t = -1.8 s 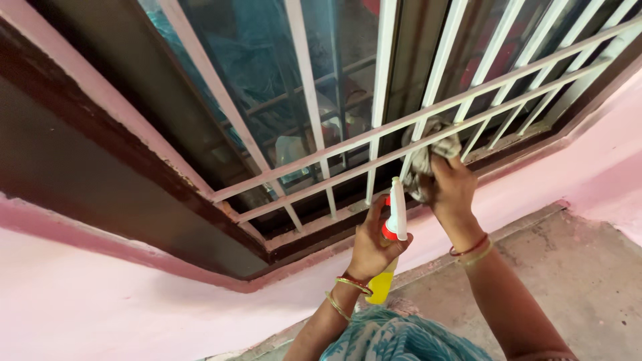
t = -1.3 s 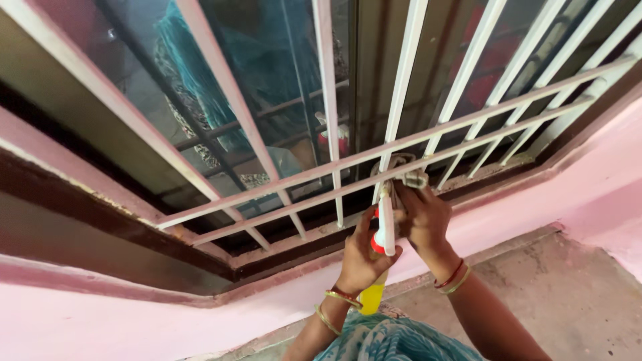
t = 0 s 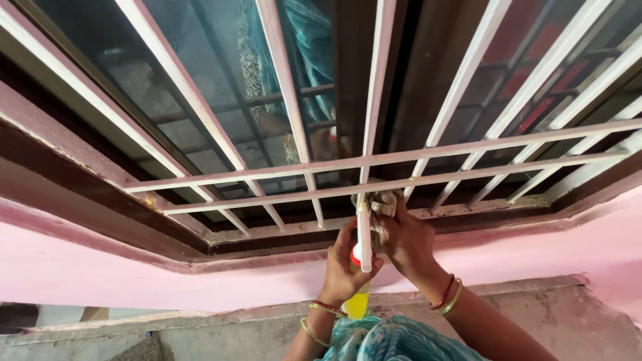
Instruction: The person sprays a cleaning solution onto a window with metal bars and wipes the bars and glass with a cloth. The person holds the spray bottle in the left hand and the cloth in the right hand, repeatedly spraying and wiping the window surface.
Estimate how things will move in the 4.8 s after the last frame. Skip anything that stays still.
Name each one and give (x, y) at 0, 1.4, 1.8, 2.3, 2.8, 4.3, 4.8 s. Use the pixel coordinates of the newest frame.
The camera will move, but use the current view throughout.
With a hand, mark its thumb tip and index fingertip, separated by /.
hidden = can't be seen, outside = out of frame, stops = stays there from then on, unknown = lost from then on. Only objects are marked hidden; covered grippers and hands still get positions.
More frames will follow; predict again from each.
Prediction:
yellow spray bottle with white and red trigger: (360, 259) (353, 261) (352, 258) (374, 260) (378, 260) (379, 270) (401, 267)
grey-beige cleaning cloth: (382, 209) (386, 200) (388, 214) (428, 191) (437, 186) (425, 204) (423, 201)
left hand: (380, 263)/(360, 219) (374, 266)/(359, 219) (372, 263)/(357, 217) (394, 270)/(382, 218) (397, 270)/(387, 218) (400, 277)/(384, 224) (423, 270)/(394, 222)
right hand: (382, 229)/(377, 216) (383, 212)/(384, 194) (392, 231)/(391, 217) (419, 206)/(425, 196) (430, 196)/(435, 188) (415, 220)/(422, 203) (421, 222)/(419, 211)

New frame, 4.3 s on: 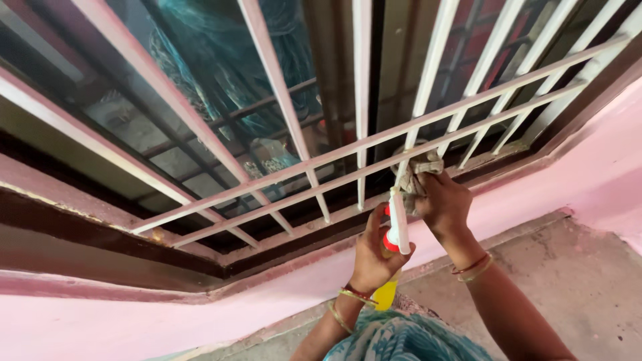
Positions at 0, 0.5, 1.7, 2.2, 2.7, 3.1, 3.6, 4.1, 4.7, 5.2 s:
yellow spray bottle with white and red trigger: (392, 246) (412, 237) (412, 241) (427, 230) (431, 231) (427, 229) (425, 228) (430, 225) stops
grey-beige cleaning cloth: (418, 172) (415, 170) (439, 193) (442, 162) (446, 156) (450, 144) (452, 151) (445, 163) (449, 156) (447, 165)
left hand: (414, 246)/(386, 201) (433, 233)/(394, 197) (432, 233)/(393, 197) (450, 226)/(413, 187) (452, 229)/(417, 188) (449, 227)/(415, 186) (448, 224)/(415, 184) (452, 222)/(420, 182) stops
right hand: (413, 190)/(416, 172) (418, 190)/(415, 181) (439, 208)/(447, 211) (453, 179)/(450, 169) (445, 173)/(450, 161) (448, 169)/(452, 153) (440, 172)/(455, 158) (450, 181)/(450, 168) (446, 179)/(448, 164) (454, 198)/(455, 183)

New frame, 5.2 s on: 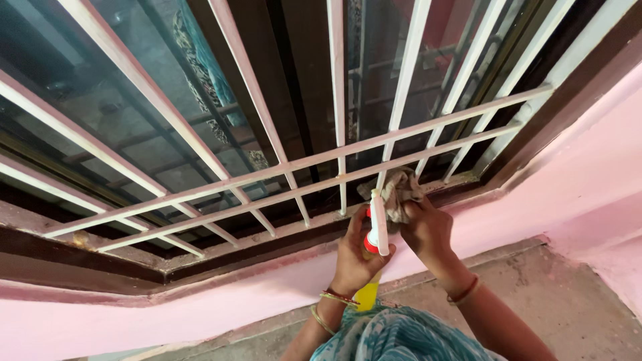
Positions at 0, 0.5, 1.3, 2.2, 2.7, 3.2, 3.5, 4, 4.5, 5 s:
yellow spray bottle with white and red trigger: (372, 248) (389, 244) (387, 244) (396, 242) (396, 243) (395, 239) (392, 237) (393, 238) (395, 237) (407, 234)
grey-beige cleaning cloth: (398, 192) (436, 161) (433, 182) (435, 163) (437, 160) (439, 155) (429, 176) (431, 173) (434, 164) (491, 176)
left hand: (394, 251)/(369, 207) (411, 248)/(387, 200) (409, 245)/(386, 199) (418, 248)/(397, 199) (417, 247)/(393, 200) (415, 241)/(392, 197) (413, 241)/(390, 195) (415, 240)/(390, 196) (417, 240)/(392, 195) (426, 240)/(407, 189)
right hand: (403, 225)/(404, 210) (423, 179)/(432, 172) (429, 204)/(433, 187) (431, 183)/(437, 173) (429, 176)/(435, 166) (434, 170)/(438, 154) (430, 197)/(433, 182) (428, 197)/(432, 181) (428, 191)/(432, 172) (499, 175)/(503, 163)

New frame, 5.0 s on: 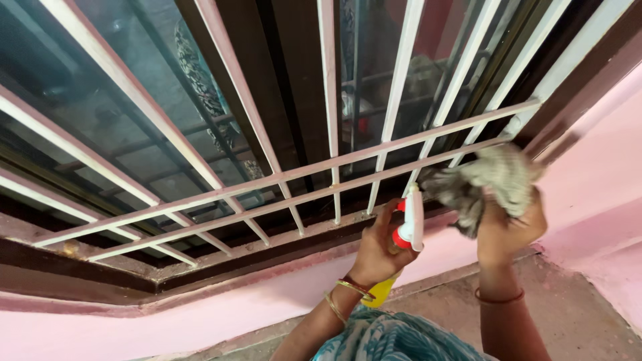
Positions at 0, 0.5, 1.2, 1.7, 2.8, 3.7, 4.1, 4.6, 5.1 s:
yellow spray bottle with white and red trigger: (400, 242) (439, 226) (438, 234) (440, 241) (451, 243) (440, 238) stops
grey-beige cleaning cloth: (481, 185) (467, 175) (477, 160) (471, 164) (470, 169) (454, 180) (463, 162) (472, 157) (473, 153)
left hand: (419, 248)/(400, 197) (461, 227)/(432, 182) (456, 232)/(419, 193) (462, 237)/(423, 198) (473, 235)/(436, 196) (465, 232)/(428, 196) (461, 233)/(424, 197) (463, 234)/(426, 195) (458, 235)/(423, 199)
right hand: (490, 184)/(493, 172) (456, 190)/(465, 177) (467, 172)/(472, 163) (468, 178)/(469, 168) (471, 180)/(469, 166) (459, 197)/(458, 184) (460, 189)/(464, 173) (470, 177)/(473, 159) (472, 174)/(474, 157)

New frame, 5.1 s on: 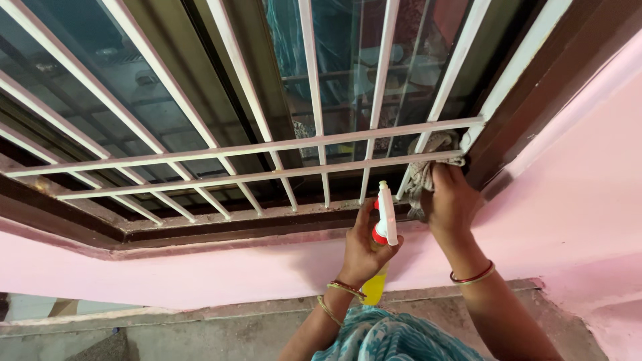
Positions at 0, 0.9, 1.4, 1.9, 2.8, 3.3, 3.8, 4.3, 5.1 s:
yellow spray bottle with white and red trigger: (380, 241) (374, 244) (374, 241) (374, 241) (362, 244) (360, 244) (359, 244) stops
grey-beige cleaning cloth: (431, 163) (423, 186) (417, 190) (416, 187) (381, 176) (384, 166) (386, 169) (384, 169) (380, 186)
left hand: (400, 241)/(376, 200) (396, 243)/(370, 200) (395, 241)/(369, 200) (394, 241)/(370, 200) (382, 243)/(357, 202) (380, 243)/(355, 202) (378, 243)/(353, 202) stops
right hand: (429, 184)/(430, 167) (423, 183)/(426, 177) (423, 196)/(421, 181) (419, 200)/(420, 182) (374, 195)/(382, 180) (382, 189)/(384, 168) (385, 190)/(388, 168) (384, 187)/(387, 167) (380, 205)/(382, 192)

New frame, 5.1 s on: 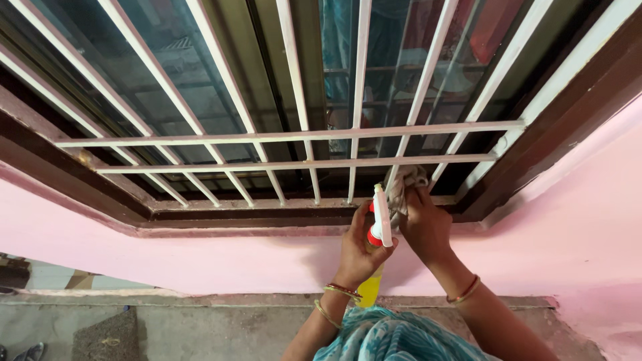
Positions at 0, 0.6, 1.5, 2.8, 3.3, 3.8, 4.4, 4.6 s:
yellow spray bottle with white and red trigger: (375, 243) (376, 240) (354, 243) (357, 246) (343, 239) (340, 231) (335, 229) (332, 231)
grey-beige cleaning cloth: (404, 187) (406, 186) (380, 197) (368, 165) (370, 170) (373, 167) (376, 165) (372, 186)
left hand: (396, 242)/(372, 202) (397, 240)/(374, 200) (372, 240)/(346, 201) (374, 241)/(349, 206) (361, 237)/(339, 198) (356, 228)/(338, 189) (351, 231)/(336, 189) (350, 232)/(335, 191)
right hand: (403, 205)/(406, 192) (399, 203)/(405, 191) (382, 216)/(384, 204) (356, 202)/(365, 175) (365, 191)/(373, 172) (366, 185)/(373, 170) (367, 188)/(376, 167) (361, 204)/(370, 187)

